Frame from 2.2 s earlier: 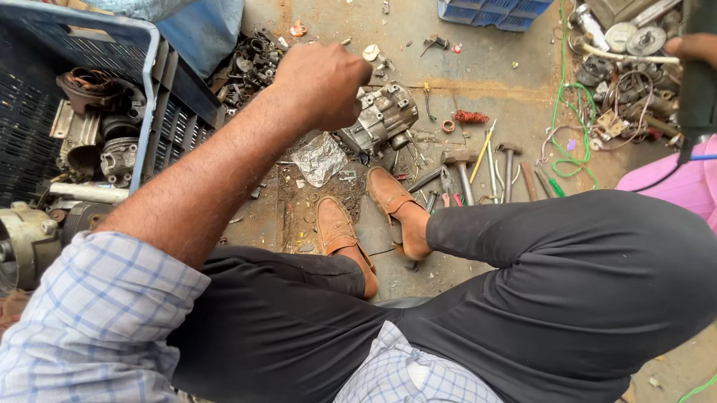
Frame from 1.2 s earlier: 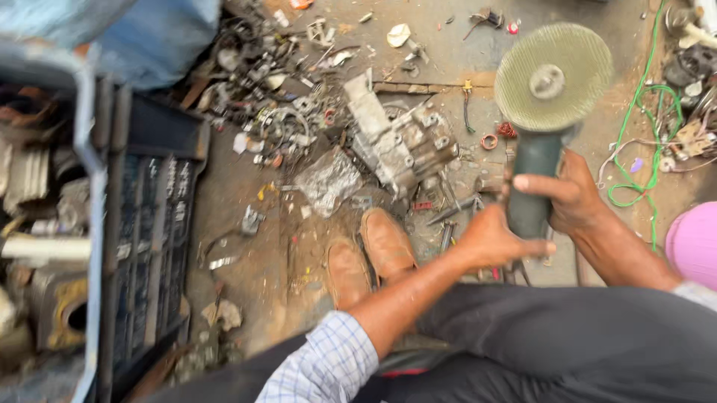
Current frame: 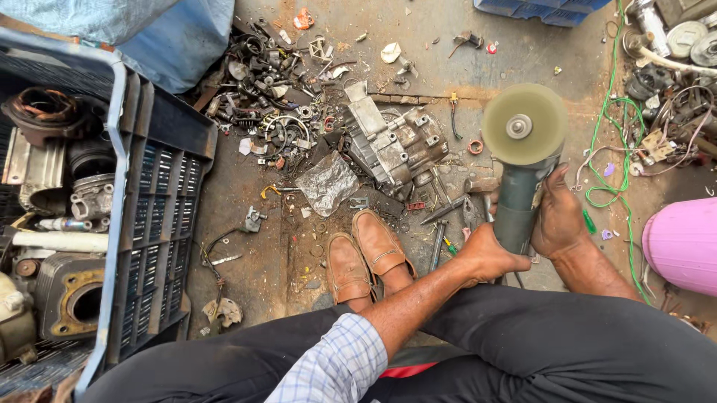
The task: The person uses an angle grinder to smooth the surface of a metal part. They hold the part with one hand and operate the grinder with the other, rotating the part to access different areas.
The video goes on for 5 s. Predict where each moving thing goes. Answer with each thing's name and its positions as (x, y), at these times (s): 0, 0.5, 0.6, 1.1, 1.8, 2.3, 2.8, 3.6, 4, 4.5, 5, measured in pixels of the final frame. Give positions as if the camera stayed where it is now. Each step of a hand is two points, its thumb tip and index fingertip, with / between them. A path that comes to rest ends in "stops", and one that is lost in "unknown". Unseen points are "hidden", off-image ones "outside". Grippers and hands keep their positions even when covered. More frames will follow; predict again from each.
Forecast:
green and grey angle grinder: (521, 171) (520, 193) (525, 199) (507, 219) (501, 218) (494, 218) (487, 213) stops
silver metal engine casing: (394, 142) (394, 142) (394, 142) (397, 158) (395, 163) (397, 165) (397, 164) stops
left hand: (526, 266)/(517, 249) (413, 275)/(403, 256) (372, 219)/(351, 206) (375, 114)/(327, 105) (367, 124)/(325, 119) stops
right hand: (568, 170)/(509, 173) (507, 218)/(509, 204) (511, 222)/(513, 207) (499, 242)/(504, 223) (490, 241)/(502, 207) (481, 239)/(501, 205) (475, 235)/(502, 199) stops

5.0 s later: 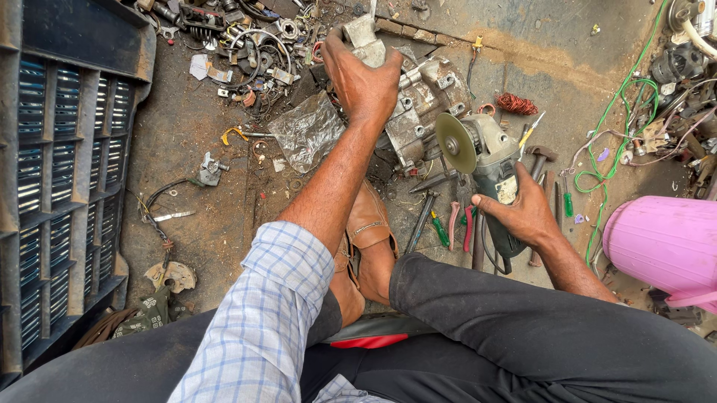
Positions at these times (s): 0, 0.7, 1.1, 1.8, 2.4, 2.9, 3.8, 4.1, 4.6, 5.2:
green and grey angle grinder: (494, 177) (494, 176) (494, 175) (497, 176) (497, 171) (497, 169) (501, 168) stops
right hand: (476, 201)/(512, 165) (476, 199)/(503, 168) (474, 200)/(506, 164) (476, 199)/(513, 165) (478, 194)/(510, 162) (479, 192)/(508, 158) (484, 190)/(509, 161) stops

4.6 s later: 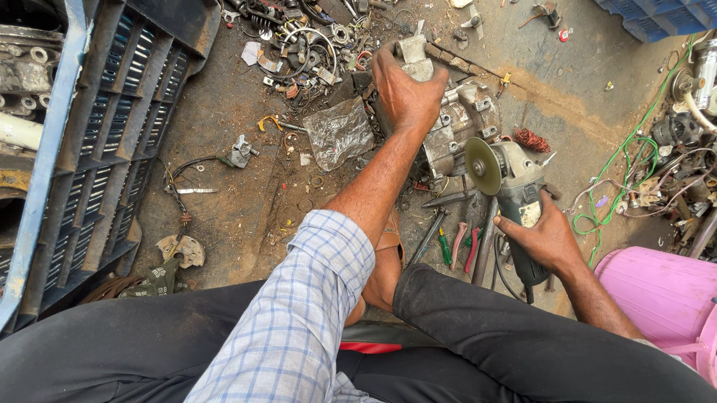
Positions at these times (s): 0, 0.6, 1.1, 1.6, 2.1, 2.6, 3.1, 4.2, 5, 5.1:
green and grey angle grinder: (516, 203) (519, 201) (518, 199) (518, 197) (518, 196) (518, 196) (519, 196) (532, 199) (524, 199) (524, 199)
right hand: (500, 222)/(523, 201) (500, 221)/(525, 199) (500, 219)/(524, 198) (499, 216)/(541, 188) (499, 217)/(535, 192) (500, 217)/(532, 193) (499, 215)/(529, 190) (512, 219)/(548, 188) (507, 218)/(534, 195) (504, 215)/(538, 190)

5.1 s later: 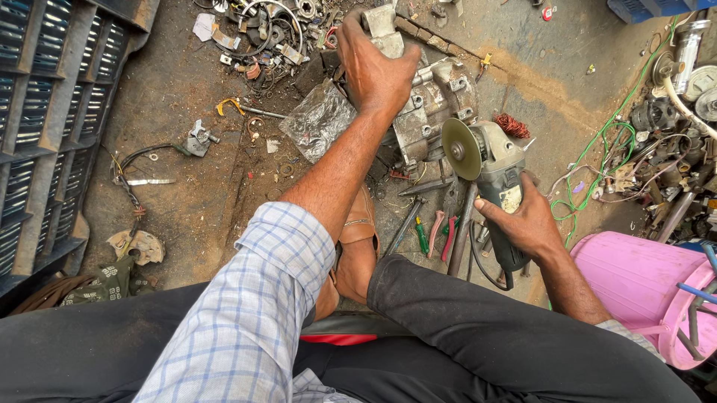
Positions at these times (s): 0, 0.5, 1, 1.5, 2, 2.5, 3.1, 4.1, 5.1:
left hand: (409, 47)/(356, 13) (410, 47)/(355, 14) (411, 43)/(359, 11) (410, 42)/(358, 11) (411, 39)/(357, 8) (411, 38)/(356, 6) (410, 38)/(356, 6) (408, 33)/(354, 3) (407, 31)/(354, 3)

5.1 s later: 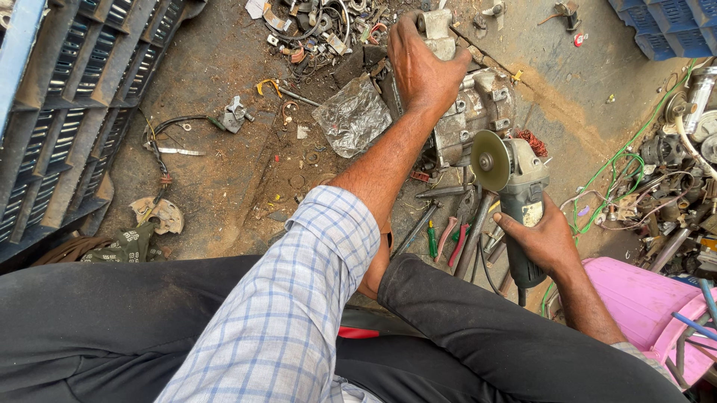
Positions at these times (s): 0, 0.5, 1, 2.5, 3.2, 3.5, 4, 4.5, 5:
green and grey angle grinder: (521, 200) (521, 201) (522, 199) (543, 232) (539, 230) (557, 229) (551, 234) (543, 236) (533, 235)
silver metal engine casing: (463, 109) (463, 108) (462, 107) (437, 111) (438, 113) (407, 121) (358, 129) (373, 138) (370, 138)
left hand: (461, 49)/(415, 15) (462, 49)/(412, 15) (461, 46)/(416, 13) (432, 54)/(399, 19) (431, 60)/(404, 18) (398, 72)/(368, 30) (351, 92)/(301, 60) (354, 120)/(338, 84) (349, 122)/(330, 84)
right hand: (499, 219)/(522, 202) (499, 219)/(521, 201) (500, 217)/(524, 199) (525, 249)/(537, 227) (522, 245)/(535, 224) (537, 244)/(548, 230) (533, 249)/(543, 238) (526, 248)/(537, 235) (516, 249)/(533, 238)

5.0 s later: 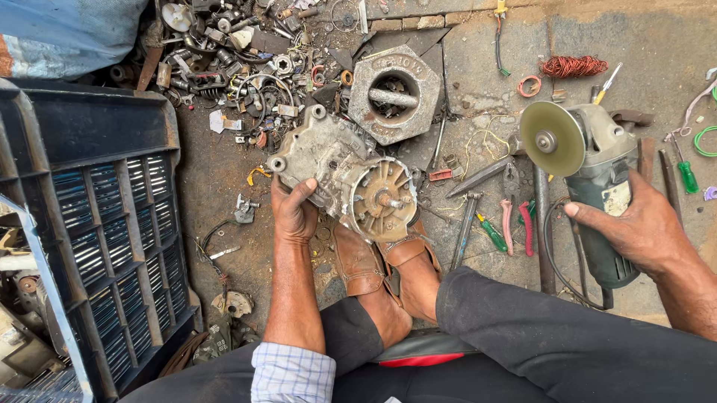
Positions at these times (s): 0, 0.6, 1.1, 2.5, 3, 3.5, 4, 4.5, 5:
green and grey angle grinder: (595, 184) (595, 185) (596, 185) (587, 186) (583, 186) (600, 179) (572, 172) (553, 157) (531, 148)
silver metal engine casing: (346, 176) (358, 158) (383, 123) (360, 103) (358, 102) (383, 82) (381, 78) (384, 77) (386, 85)
left hand: (313, 181)/(294, 150) (340, 150)/(311, 134) (357, 105)/(309, 92) (305, 63)/(314, 65) (295, 66)/(307, 96) (325, 60)/(330, 107) (336, 52)/(330, 78) (354, 33)/(274, 27) (351, 55)/(279, 45)
right hand: (569, 212)/(602, 183) (570, 210)/(592, 187) (572, 209)/(592, 183) (567, 211)/(593, 182) (564, 213)/(600, 181) (577, 203)/(596, 178) (551, 201)/(583, 161) (531, 188)/(559, 146) (510, 186)/(536, 134)

